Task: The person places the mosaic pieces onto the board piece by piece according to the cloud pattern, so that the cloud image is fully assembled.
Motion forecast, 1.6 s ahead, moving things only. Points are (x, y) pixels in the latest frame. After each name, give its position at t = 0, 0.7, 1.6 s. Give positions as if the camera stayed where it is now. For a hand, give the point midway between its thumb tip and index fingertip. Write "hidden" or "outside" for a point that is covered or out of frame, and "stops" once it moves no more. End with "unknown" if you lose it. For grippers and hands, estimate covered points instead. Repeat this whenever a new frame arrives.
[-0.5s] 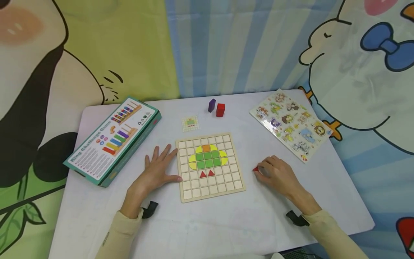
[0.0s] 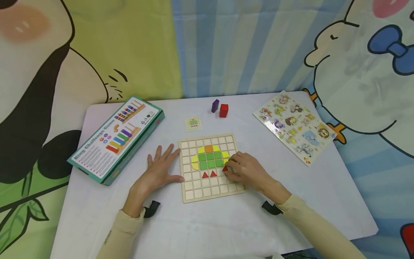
right hand: (225, 171) (220, 174) (218, 175)

